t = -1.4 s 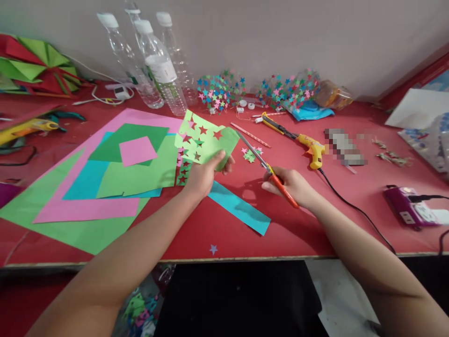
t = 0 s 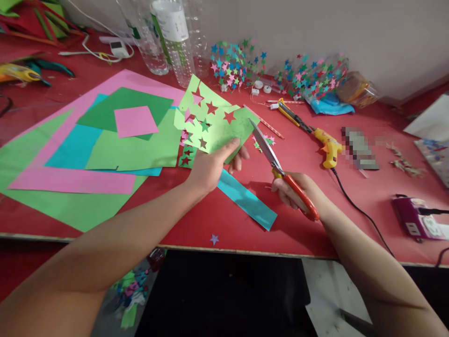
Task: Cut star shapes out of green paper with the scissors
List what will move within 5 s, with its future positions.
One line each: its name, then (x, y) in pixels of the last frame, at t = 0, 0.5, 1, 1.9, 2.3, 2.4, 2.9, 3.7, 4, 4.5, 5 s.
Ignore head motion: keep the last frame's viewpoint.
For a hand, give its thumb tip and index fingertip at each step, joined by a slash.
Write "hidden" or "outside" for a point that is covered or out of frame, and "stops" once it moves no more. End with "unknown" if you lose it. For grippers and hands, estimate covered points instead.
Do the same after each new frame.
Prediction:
light green paper with star cutouts: (215, 120) (214, 119) (211, 115) (211, 116) (215, 129) (217, 132) (221, 146) (224, 147) (222, 142) (220, 132) (230, 91)
scissors with red and yellow handles: (282, 173) (282, 173) (283, 172) (283, 172) (282, 171) (282, 171) (278, 176) (275, 180) (277, 176) (284, 171) (290, 162)
left hand: (242, 136)/(244, 157) (240, 137)/(244, 157) (236, 138)/(235, 156) (232, 132)/(235, 154) unknown
right hand: (270, 181)/(278, 194) (270, 181)/(279, 194) (270, 181)/(281, 194) (270, 181)/(281, 192) (276, 179)/(275, 196) (277, 180)/(275, 196) (274, 181)/(269, 201) (264, 180)/(265, 202) (265, 179)/(270, 199) (269, 172)/(279, 189) (279, 164)/(287, 181)

